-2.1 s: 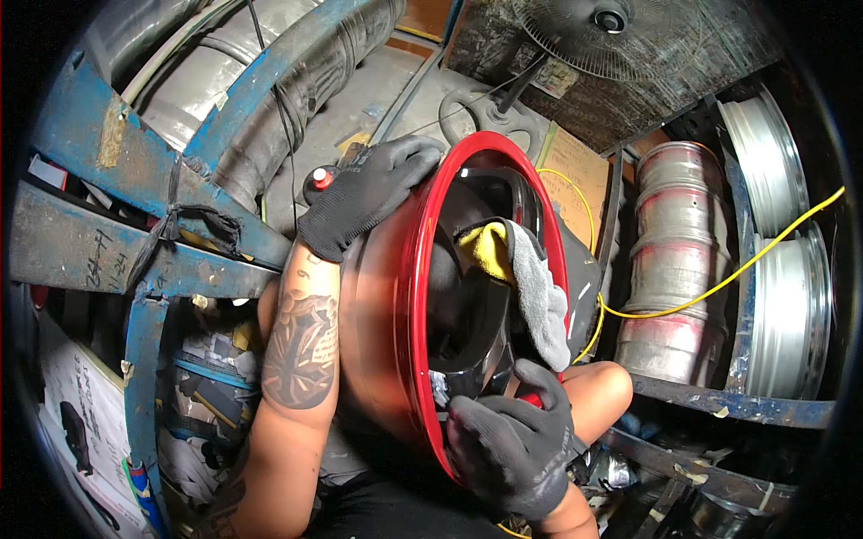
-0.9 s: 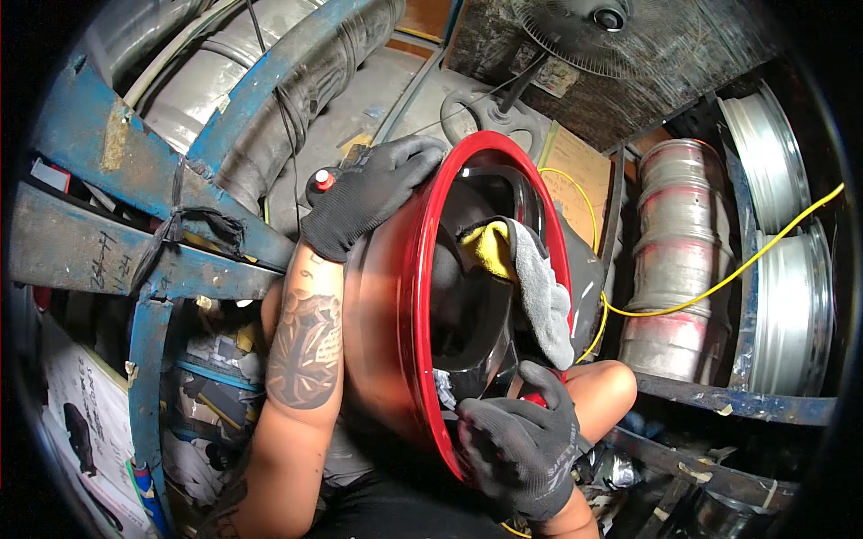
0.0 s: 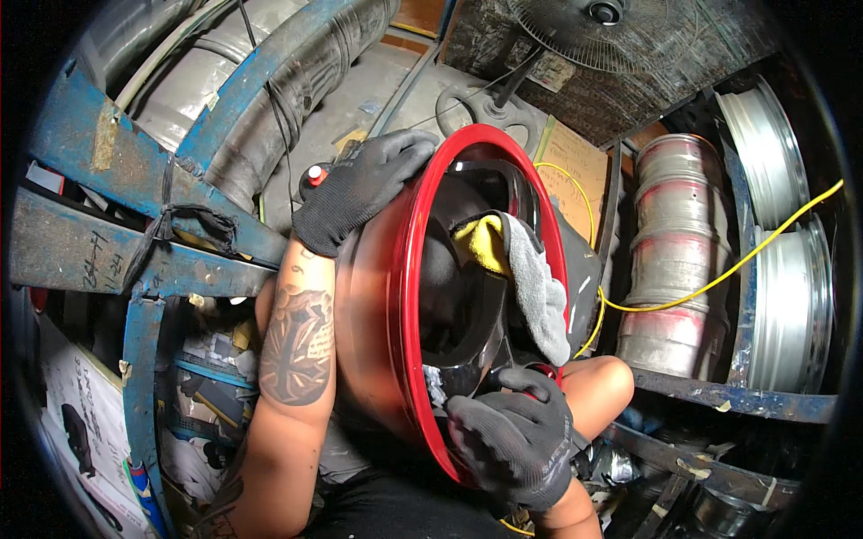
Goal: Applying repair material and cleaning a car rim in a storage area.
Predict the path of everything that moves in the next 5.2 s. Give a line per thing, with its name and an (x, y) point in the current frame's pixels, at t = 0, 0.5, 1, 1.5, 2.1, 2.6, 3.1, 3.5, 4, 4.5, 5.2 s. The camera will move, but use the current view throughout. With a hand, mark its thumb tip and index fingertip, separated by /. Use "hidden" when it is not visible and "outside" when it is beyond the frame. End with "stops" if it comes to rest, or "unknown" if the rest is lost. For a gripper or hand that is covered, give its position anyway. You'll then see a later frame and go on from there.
small gray applicator piece: (450, 415) (453, 421) (446, 409) (547, 433) (541, 418) (533, 427) (526, 435) (504, 424) (479, 410) (455, 397) (446, 392)
left hand: (426, 155)/(432, 146) (425, 158)/(432, 144) (426, 138)/(432, 132) (504, 474)/(505, 439) (514, 445)/(521, 437) (507, 461)/(563, 408) (523, 455)/(549, 417) (502, 439)/(535, 382) (468, 508)/(440, 492) (352, 63)/(406, 58) (403, 169)/(415, 148)
right hand: (460, 431)/(454, 403) (474, 440)/(466, 416) (470, 429)/(467, 409) (548, 446)/(564, 426) (527, 433)/(519, 397) (527, 431)/(521, 412) (540, 418)/(507, 413) (527, 410)/(515, 394) (454, 494)/(465, 489) (464, 411)/(477, 403) (456, 410)/(468, 406)

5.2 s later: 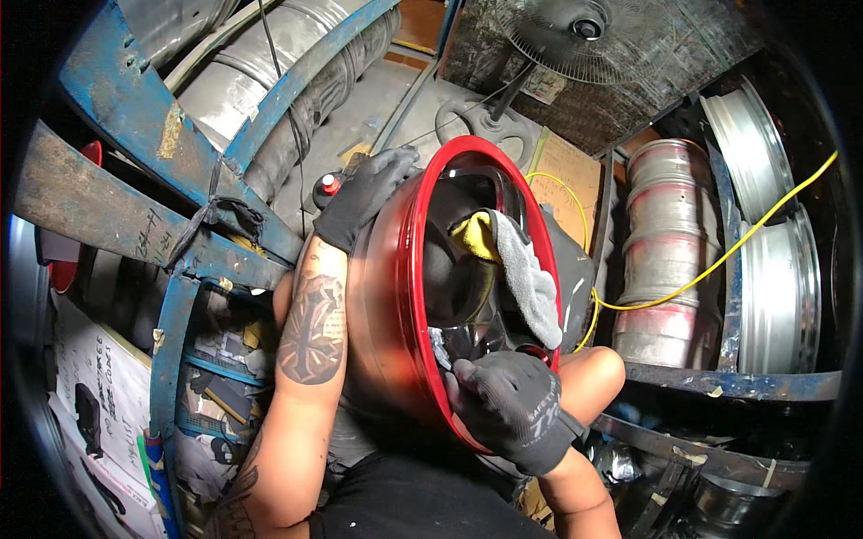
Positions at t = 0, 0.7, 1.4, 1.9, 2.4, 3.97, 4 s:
right hand: (456, 382)/(466, 376) (459, 390)/(461, 374) (460, 389)/(467, 381) (460, 391)/(465, 382) (463, 393)/(466, 384) (460, 389)/(452, 356) (460, 388)/(451, 354)

